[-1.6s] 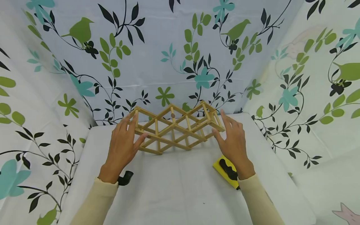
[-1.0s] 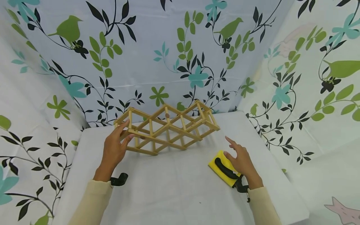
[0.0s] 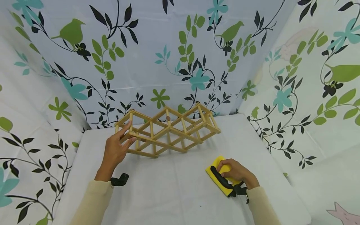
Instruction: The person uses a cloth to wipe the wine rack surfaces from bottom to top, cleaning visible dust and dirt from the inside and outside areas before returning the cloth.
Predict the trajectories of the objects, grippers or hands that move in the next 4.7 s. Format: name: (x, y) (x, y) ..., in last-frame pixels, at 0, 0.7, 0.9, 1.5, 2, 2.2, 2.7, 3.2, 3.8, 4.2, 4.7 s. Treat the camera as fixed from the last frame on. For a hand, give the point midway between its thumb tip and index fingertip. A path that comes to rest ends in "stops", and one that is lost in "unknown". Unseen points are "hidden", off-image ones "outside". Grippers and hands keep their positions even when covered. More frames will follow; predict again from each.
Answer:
yellow cloth with black trim: (222, 177) (213, 134) (223, 141) (225, 144) (196, 143) (204, 134) (194, 144) (188, 146) (192, 146) (171, 143) (162, 145)
right hand: (216, 173) (209, 132) (217, 134) (219, 138) (193, 136) (197, 134) (190, 136) (182, 143) (188, 139) (165, 142) unknown

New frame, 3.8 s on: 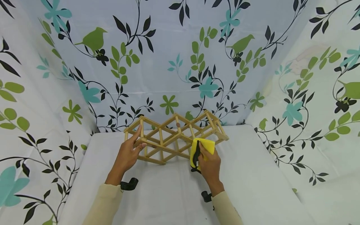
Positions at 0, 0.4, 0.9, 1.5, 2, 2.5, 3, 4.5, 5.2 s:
yellow cloth with black trim: (201, 153) (180, 148) (171, 150) (161, 152) (164, 163) (168, 162) (139, 164) (138, 161) (158, 164)
right hand: (196, 146) (174, 148) unknown

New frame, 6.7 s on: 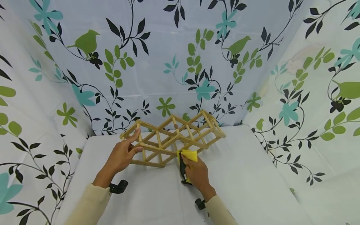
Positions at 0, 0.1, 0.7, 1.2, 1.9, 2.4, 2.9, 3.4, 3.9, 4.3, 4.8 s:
yellow cloth with black trim: (191, 158) (194, 157) (211, 160) (209, 164) (222, 156) (206, 162) (201, 162) (191, 156) (181, 162) (181, 163) (189, 166)

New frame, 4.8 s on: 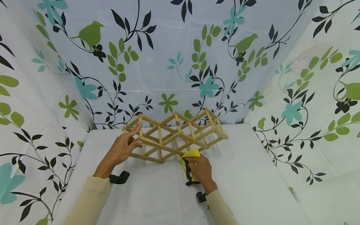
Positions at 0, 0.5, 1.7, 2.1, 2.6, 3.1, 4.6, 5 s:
yellow cloth with black trim: (190, 163) (180, 163) (158, 169) (154, 168) (179, 162) (190, 107) (193, 121) (200, 132)
right hand: (185, 161) (176, 162) (152, 166) (151, 166) (172, 155) (183, 106) (185, 116) (191, 131)

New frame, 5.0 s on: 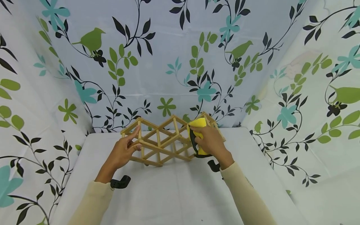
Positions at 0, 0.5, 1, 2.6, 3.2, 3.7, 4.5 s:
yellow cloth with black trim: (198, 135) (211, 133) hidden (191, 121) (199, 112) (198, 113) (218, 119)
right hand: (189, 133) (204, 131) unknown

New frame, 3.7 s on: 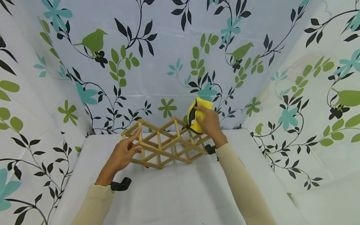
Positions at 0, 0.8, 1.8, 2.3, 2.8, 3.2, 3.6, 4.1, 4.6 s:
yellow cloth with black trim: (199, 115) (219, 121) (232, 121) (224, 123) (221, 111) (180, 123) (180, 124) (180, 129) (185, 117)
right hand: (196, 110) (215, 119) (224, 120) (216, 120) (212, 109) (176, 118) (174, 119) (174, 121) (182, 117)

